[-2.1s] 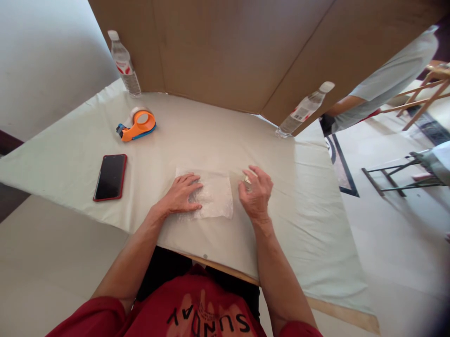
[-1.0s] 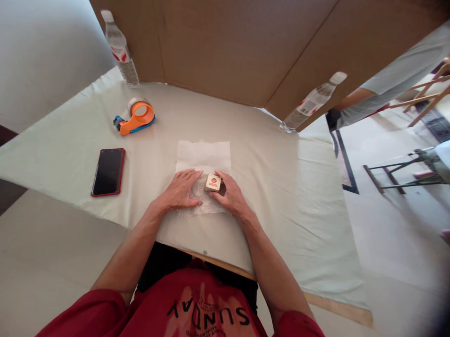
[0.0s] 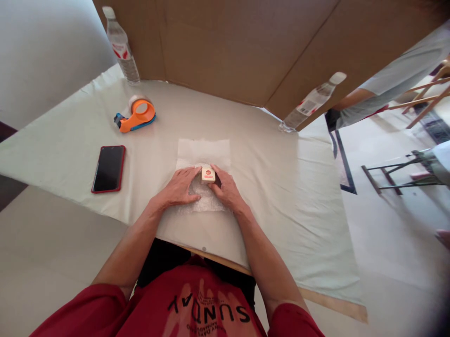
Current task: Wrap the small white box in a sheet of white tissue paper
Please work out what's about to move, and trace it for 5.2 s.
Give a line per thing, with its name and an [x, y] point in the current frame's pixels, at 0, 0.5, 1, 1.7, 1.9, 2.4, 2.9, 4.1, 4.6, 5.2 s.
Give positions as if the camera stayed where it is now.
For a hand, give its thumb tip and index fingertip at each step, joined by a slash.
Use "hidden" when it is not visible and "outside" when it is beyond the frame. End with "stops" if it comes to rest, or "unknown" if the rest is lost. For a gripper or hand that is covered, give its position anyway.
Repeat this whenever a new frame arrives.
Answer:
translucent white wrapping sheet: [202, 173] [202, 173] [202, 173] [202, 173] [202, 173] [202, 173] [202, 173] [208, 163] stops
left hand: [198, 196]/[202, 168] [198, 196]/[202, 169] [198, 196]/[202, 169] [198, 196]/[201, 175] [199, 196]/[200, 176] [198, 204]/[200, 195] [194, 211]/[199, 205] [202, 176]/[200, 180] [204, 181]/[202, 182] [207, 179]/[203, 182]
right hand: [210, 184]/[209, 165] [211, 186]/[208, 166] [211, 187]/[208, 169] [211, 188]/[207, 171] [211, 189]/[207, 170] [210, 186]/[213, 163] [218, 178]/[217, 161] [220, 174]/[220, 177] [222, 172]/[224, 177] [222, 171]/[224, 176]

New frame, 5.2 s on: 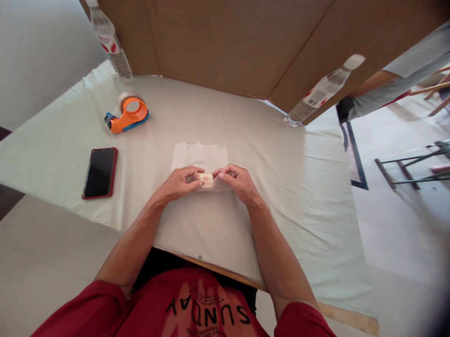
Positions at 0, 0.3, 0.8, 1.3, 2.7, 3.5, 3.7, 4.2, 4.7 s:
small white box with red logo: [206, 180] [206, 180] [206, 182] [204, 183] [199, 184] [199, 184] [199, 184] [200, 185] [196, 183]
translucent white wrapping sheet: [200, 165] [200, 165] [203, 166] [207, 168] [203, 166] [202, 167] [201, 167] [191, 178] [199, 164]
left hand: [202, 182]/[198, 186] [204, 181]/[199, 185] [205, 181]/[197, 185] [204, 181]/[196, 184] [194, 179]/[195, 180] [187, 176]/[186, 178] [181, 174]/[180, 176] [180, 176]/[173, 170] [184, 176]/[174, 182]
right hand: [218, 173]/[221, 178] [218, 175]/[221, 179] [217, 176]/[222, 181] [216, 179]/[221, 184] [205, 185]/[203, 187] [205, 186]/[203, 187] [206, 186]/[203, 188] [205, 186]/[203, 188] [204, 184]/[198, 179]

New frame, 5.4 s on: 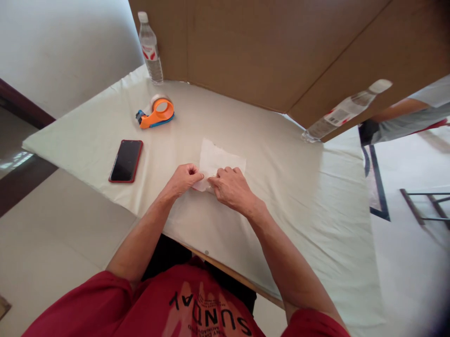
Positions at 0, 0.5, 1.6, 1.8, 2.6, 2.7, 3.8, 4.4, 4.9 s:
small white box with red logo: [211, 182] [211, 182] [223, 185] stops
translucent white wrapping sheet: [217, 163] [220, 165] [229, 171] [230, 172] [228, 172] [229, 172] [228, 172] stops
left hand: [202, 176]/[196, 177] [208, 176]/[204, 176] [218, 184]/[221, 184] stops
right hand: [215, 183]/[213, 186] [219, 183]/[211, 178] [241, 184]/[234, 181] [241, 189]/[240, 183] [231, 184]/[242, 175] [234, 184]/[244, 175] [230, 183]/[233, 190] stops

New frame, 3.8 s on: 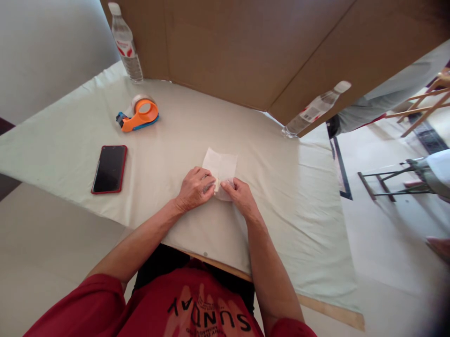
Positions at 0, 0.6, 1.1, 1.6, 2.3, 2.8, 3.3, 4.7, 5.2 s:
right hand: [222, 183]/[226, 189] [220, 183]/[226, 191] [221, 183]/[225, 190] [216, 182]/[218, 187] [213, 191]/[209, 186] [217, 193]/[213, 184] [217, 180]/[209, 177] [214, 158]/[220, 163] [225, 184]/[223, 176]

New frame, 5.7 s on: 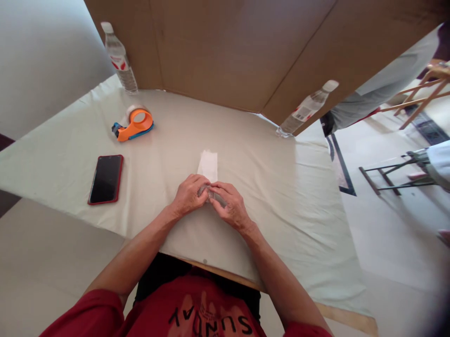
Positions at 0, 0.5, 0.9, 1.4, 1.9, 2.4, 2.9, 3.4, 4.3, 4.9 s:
translucent white wrapping sheet: [208, 172] [209, 175] [209, 174] [211, 179] [207, 189] [206, 190] [206, 192] stops
left hand: [204, 188]/[210, 186] [205, 188]/[211, 186] [205, 188]/[211, 186] [205, 189]/[211, 186] [206, 186]/[200, 172] [202, 191]/[206, 185] [205, 196]/[210, 185] [207, 192]/[205, 190] [208, 190]/[204, 192] [208, 190]/[207, 189]
right hand: [212, 199]/[207, 191] [210, 160]/[215, 163] [207, 156]/[212, 159] [212, 161]/[211, 167] [211, 181]/[206, 183] [208, 196]/[201, 196] [208, 196]/[201, 196] [210, 189]/[205, 189] [206, 199]/[205, 183] [209, 194]/[209, 183]

